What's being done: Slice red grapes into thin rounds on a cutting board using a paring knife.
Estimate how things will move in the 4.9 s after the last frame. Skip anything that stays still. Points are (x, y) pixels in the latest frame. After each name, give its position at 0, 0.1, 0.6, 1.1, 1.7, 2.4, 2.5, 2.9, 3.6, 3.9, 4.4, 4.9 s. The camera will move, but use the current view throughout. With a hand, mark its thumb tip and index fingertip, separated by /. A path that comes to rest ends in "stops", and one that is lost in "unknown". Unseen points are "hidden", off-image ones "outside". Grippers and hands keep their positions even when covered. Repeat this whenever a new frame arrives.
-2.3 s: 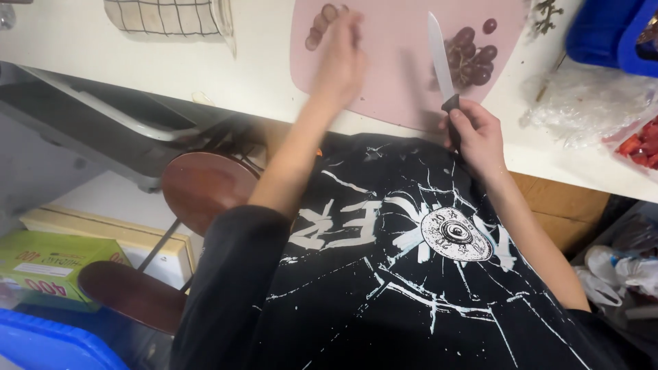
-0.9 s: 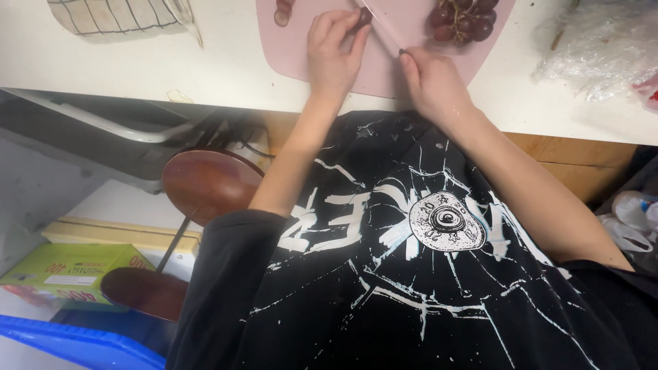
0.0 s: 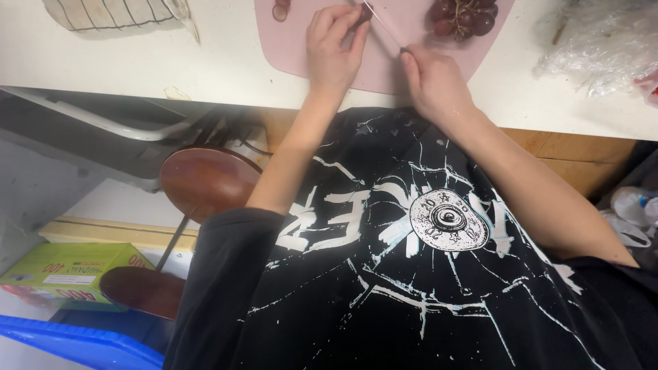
black-handled paring knife: (393, 40) (387, 32) (433, 66) (422, 84) (390, 55) (378, 45) (378, 44) (407, 65) (391, 63) (391, 62) (382, 54) (382, 54)
red grape: (364, 13) (364, 13) (365, 16) (373, 42) (352, 26) (351, 24) (352, 24) (350, 27) (346, 30) stops
left hand: (366, 25)/(358, 11) (366, 25)/(358, 11) (364, 25)/(357, 8) (371, 54)/(363, 31) (356, 33)/(346, 26) (355, 33)/(344, 26) (355, 32)/(344, 26) (354, 33)/(343, 24) (349, 37)/(342, 30) (349, 35)/(342, 30) (346, 33)/(340, 29) (343, 30)/(341, 27)
right hand: (404, 55)/(406, 58) (399, 49)/(401, 53) (447, 87)/(444, 88) (443, 111)/(436, 100) (407, 72)/(404, 68) (393, 61)/(393, 59) (392, 59)/(392, 58) (422, 82)/(422, 80) (407, 78)/(407, 73) (406, 77)/(406, 72) (398, 69)/(399, 69) (396, 67)/(397, 68)

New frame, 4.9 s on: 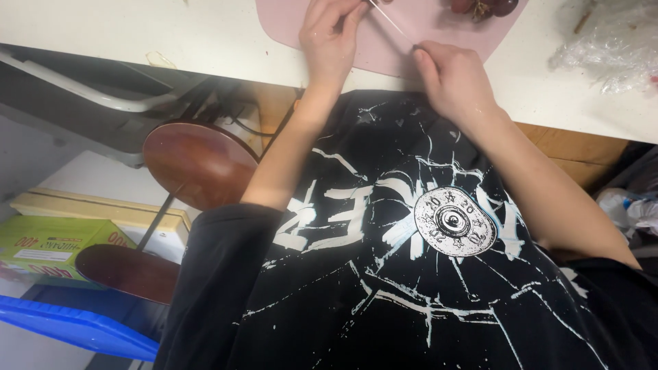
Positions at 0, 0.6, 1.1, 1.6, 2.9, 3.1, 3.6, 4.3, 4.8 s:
black-handled paring knife: (402, 35) (438, 67) (482, 63) (479, 63) (546, 72) (518, 79) (555, 44) (545, 42) (502, 33)
thin round grape slice: hidden (381, 2) (381, 2) (389, 9) (498, 126) (495, 124) (475, 97) (486, 97) (449, 54)
left hand: (360, 5)/(358, 1) (353, 4)/outside (376, 9)/outside (388, 13)/(380, 7) (478, 108)/(488, 91) (476, 108)/(486, 95) (460, 85)/(467, 70) (463, 90)/(475, 73) (428, 49)/(436, 28)
right hand: (417, 51)/(416, 52) (456, 86)/(452, 81) (497, 89)/(484, 95) (497, 89)/(475, 91) (500, 118)/(508, 106) (494, 120)/(499, 104) (509, 88)/(516, 73) (493, 85)/(501, 78) (475, 72)/(481, 45)

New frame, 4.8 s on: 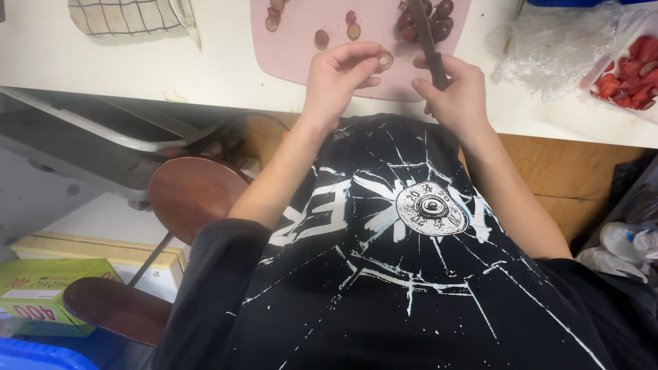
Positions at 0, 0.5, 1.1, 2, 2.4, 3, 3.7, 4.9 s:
black-handled paring knife: (431, 51) (450, 35) (468, 35) (473, 72) (469, 73) (505, 43) (441, 129) (438, 129)
thin round grape slice: (385, 60) (398, 56) hidden hidden hidden hidden hidden hidden
thin round grape slice: (354, 32) (354, 32) (354, 32) (389, 23) (408, 19) (441, 77) (416, 44) (419, 49)
left hand: (374, 61)/(379, 48) (391, 61)/(394, 44) (315, 312)/(343, 311) (384, 27)/(387, 20) (405, 23)/(403, 15) (431, 74)/(437, 64) (408, 43)/(409, 28) (405, 47)/(413, 32)
right hand: (416, 81)/(418, 62) (429, 68)/(433, 61) (440, 75)/(443, 68) (448, 100)/(448, 95) (442, 104)/(442, 96) (447, 80)/(457, 70) (442, 161)/(450, 140) (439, 161)/(444, 142)

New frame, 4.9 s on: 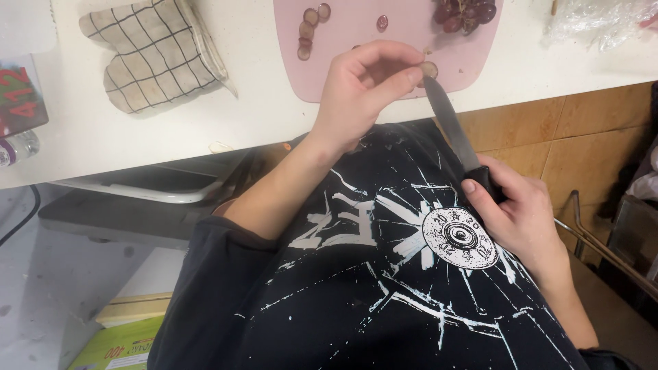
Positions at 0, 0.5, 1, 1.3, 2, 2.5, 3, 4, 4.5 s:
black-handled paring knife: (461, 147) (516, 102) (476, 73) (469, 76) (522, 52) (502, 58) (457, 41) (422, 72) (395, 73)
thin round grape slice: (428, 71) (437, 81) (445, 97) (445, 97) (424, 81) (433, 98) (406, 83) hidden hidden
left hand: (413, 77)/(419, 59) (425, 86)/(431, 69) (435, 99)/(442, 86) (435, 97)/(440, 86) (413, 80)/(419, 66) (418, 98)/(423, 86) (332, 99)/(337, 79) (365, 57)/(363, 52) (371, 45)/(361, 40)
right hand: (466, 183)/(469, 159) (473, 145)/(492, 130) (441, 102)/(460, 88) (452, 99)/(466, 89) (487, 78)/(498, 63) (445, 99)/(468, 79) (414, 75)/(432, 55) (423, 96)/(424, 92) (404, 97)/(404, 88)

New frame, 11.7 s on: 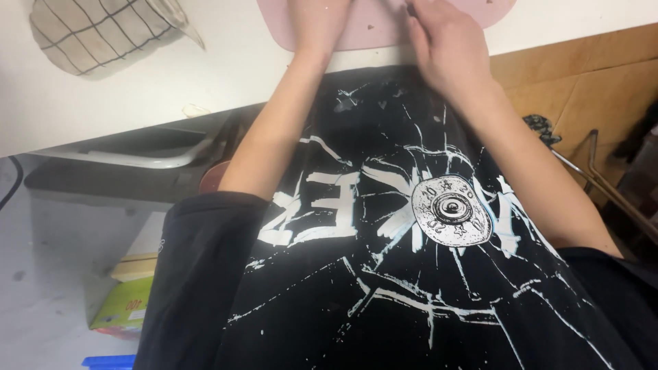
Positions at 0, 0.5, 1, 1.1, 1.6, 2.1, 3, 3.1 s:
black-handled paring knife: (407, 5) (412, 22) (411, 19) (407, 17) (430, 12) (445, 3) (537, 8) (502, 15)
right hand: (419, 30)/(415, 12) (430, 45)/(427, 28) (426, 42)/(421, 26) (423, 41)/(418, 24) (444, 42)/(439, 27) (455, 37)/(450, 30) (537, 50)/(534, 30) (512, 56)/(509, 40)

